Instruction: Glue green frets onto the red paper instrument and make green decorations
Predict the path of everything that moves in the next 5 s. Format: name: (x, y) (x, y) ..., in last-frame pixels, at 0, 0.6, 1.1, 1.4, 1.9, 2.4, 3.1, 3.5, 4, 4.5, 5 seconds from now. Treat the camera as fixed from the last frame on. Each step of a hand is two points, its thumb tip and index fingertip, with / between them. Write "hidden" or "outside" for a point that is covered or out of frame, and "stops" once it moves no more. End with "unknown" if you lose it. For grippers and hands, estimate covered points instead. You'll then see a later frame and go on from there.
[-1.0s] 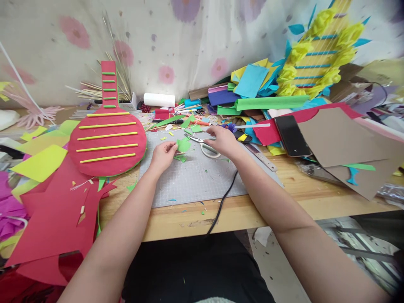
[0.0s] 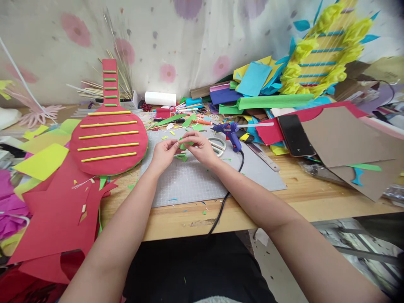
left hand: (183, 143)/(184, 143) (184, 148)/(187, 146) (185, 148)/(188, 148) (188, 148)/(188, 145) (186, 148)/(187, 142) (183, 145)/(179, 138) (184, 147)/(176, 140) (187, 147)/(185, 144) (189, 146)/(181, 146) (191, 148)/(186, 144) (194, 148)/(191, 146)
right hand: (185, 145)/(180, 144) (186, 140)/(188, 143) (184, 141)/(187, 142) (184, 142)/(190, 142) (184, 142)/(190, 143) (186, 140)/(187, 142) (186, 140)/(185, 141) (184, 141)/(186, 145) (181, 145)/(183, 145) (185, 142)/(188, 144) (189, 145)/(190, 143)

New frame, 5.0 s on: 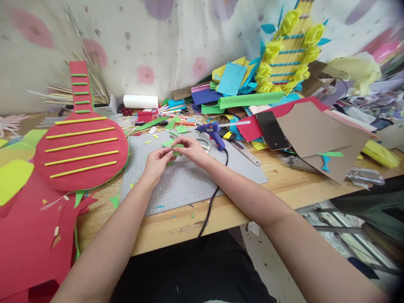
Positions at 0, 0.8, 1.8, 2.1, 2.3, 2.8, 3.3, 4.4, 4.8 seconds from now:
small green paper piece: (176, 149) (191, 145) (187, 144) stops
left hand: (178, 152)/(175, 149) (193, 141)/(191, 144) (187, 142)/(188, 141) (190, 144)/(190, 140) (189, 145)/(189, 142) (189, 145)/(188, 141) (188, 146)/(187, 136) (189, 144)/(189, 141) (189, 145)/(189, 142)
right hand: (173, 149)/(174, 147) (191, 144)/(192, 143) (187, 143)/(190, 141) (188, 144)/(190, 143) (190, 145)/(189, 143) (190, 143)/(189, 143) (187, 143)/(191, 144) (186, 145)/(189, 144) (187, 144)/(188, 146)

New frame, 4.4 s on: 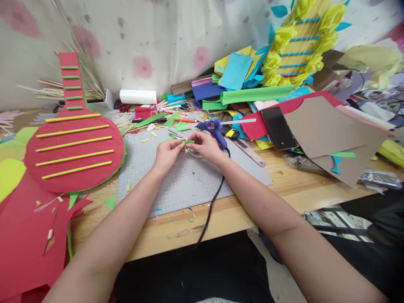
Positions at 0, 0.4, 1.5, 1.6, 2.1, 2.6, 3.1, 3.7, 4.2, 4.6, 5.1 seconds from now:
left hand: (188, 143)/(188, 140) (188, 144)/(187, 140) (186, 144)/(186, 141) (186, 144)/(186, 142) (187, 144)/(185, 143) (185, 144)/(184, 144) (184, 144)/(178, 144) (180, 143)/(182, 140) (183, 142)/(180, 143) (183, 141)/(179, 141) (179, 142)/(178, 145)
right hand: (184, 144)/(188, 143) (186, 143)/(187, 145) (186, 146)/(187, 147) (186, 146)/(186, 148) (185, 146)/(187, 147) (186, 147)/(184, 148) (182, 147)/(180, 146) (181, 144)/(180, 142) (181, 146)/(180, 144) (177, 147)/(183, 136) (176, 147)/(184, 139)

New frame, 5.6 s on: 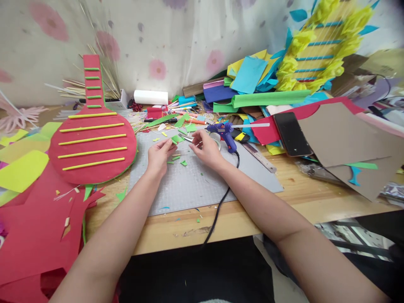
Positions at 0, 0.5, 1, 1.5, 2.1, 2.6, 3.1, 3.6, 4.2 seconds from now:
blue hot glue gun: (223, 131) (224, 132) (211, 132) (199, 140) (198, 140) (198, 141) (199, 141) (199, 139) (221, 128)
small green paper piece: (177, 140) (174, 142) (176, 146) (176, 146) (176, 146) (176, 146) (176, 146) (177, 147) (169, 141)
left hand: (174, 138)/(174, 140) (172, 141)/(171, 143) (175, 146)/(174, 147) (177, 147)/(175, 148) (177, 146)/(175, 148) (177, 146)/(174, 148) (175, 146)/(174, 148) (176, 147)/(176, 149) (165, 141)/(166, 142)
right hand: (190, 146)/(192, 138) (224, 144)/(233, 142) (206, 137)/(207, 146) (194, 147)/(201, 152) (194, 148)/(199, 151) (194, 149)/(198, 151) (195, 149)/(199, 151) (195, 146)/(196, 145) (215, 134)/(219, 133)

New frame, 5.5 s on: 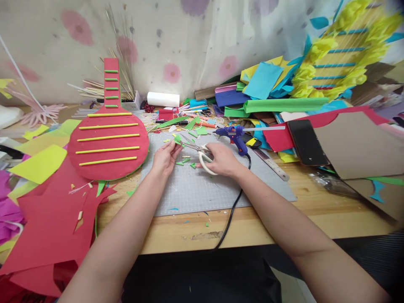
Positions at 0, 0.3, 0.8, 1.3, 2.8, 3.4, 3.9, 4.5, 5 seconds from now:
white-handled scissors: (201, 154) (199, 155) (200, 155) (212, 148) (219, 148) stops
small green paper piece: (177, 139) (181, 140) (181, 141) (182, 143) (186, 144) stops
left hand: (175, 142)/(177, 140) (178, 143)/(179, 141) (179, 143)/(180, 142) (179, 142)/(182, 143) (176, 137)/(180, 139) (185, 145)/(174, 143) (189, 146)/(176, 144) (175, 140)/(171, 138) (186, 146)/(179, 138)
right hand: (197, 163)/(205, 155) (195, 163)/(204, 157) (196, 158)/(205, 157) (212, 151)/(218, 147) (188, 146)/(189, 150) (185, 152)/(187, 154) stops

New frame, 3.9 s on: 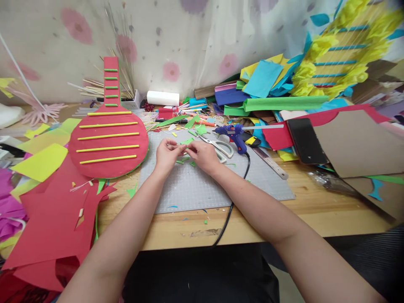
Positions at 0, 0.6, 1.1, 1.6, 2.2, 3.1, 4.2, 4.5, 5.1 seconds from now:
left hand: (188, 145)/(175, 143) (174, 139)/(170, 137) (185, 145)/(178, 137) (183, 143)/(172, 143) (182, 143)/(169, 143) (173, 139)/(159, 142) (169, 146)/(169, 139) (176, 139)/(176, 138) (199, 129)/(200, 124)
right hand: (186, 150)/(186, 151) (185, 149)/(187, 151) (186, 148)/(187, 153) (183, 150)/(186, 153) (185, 146)/(185, 154) (228, 112)/(205, 122) (191, 145)/(187, 143) (195, 142)/(195, 141) (212, 131)/(213, 131)

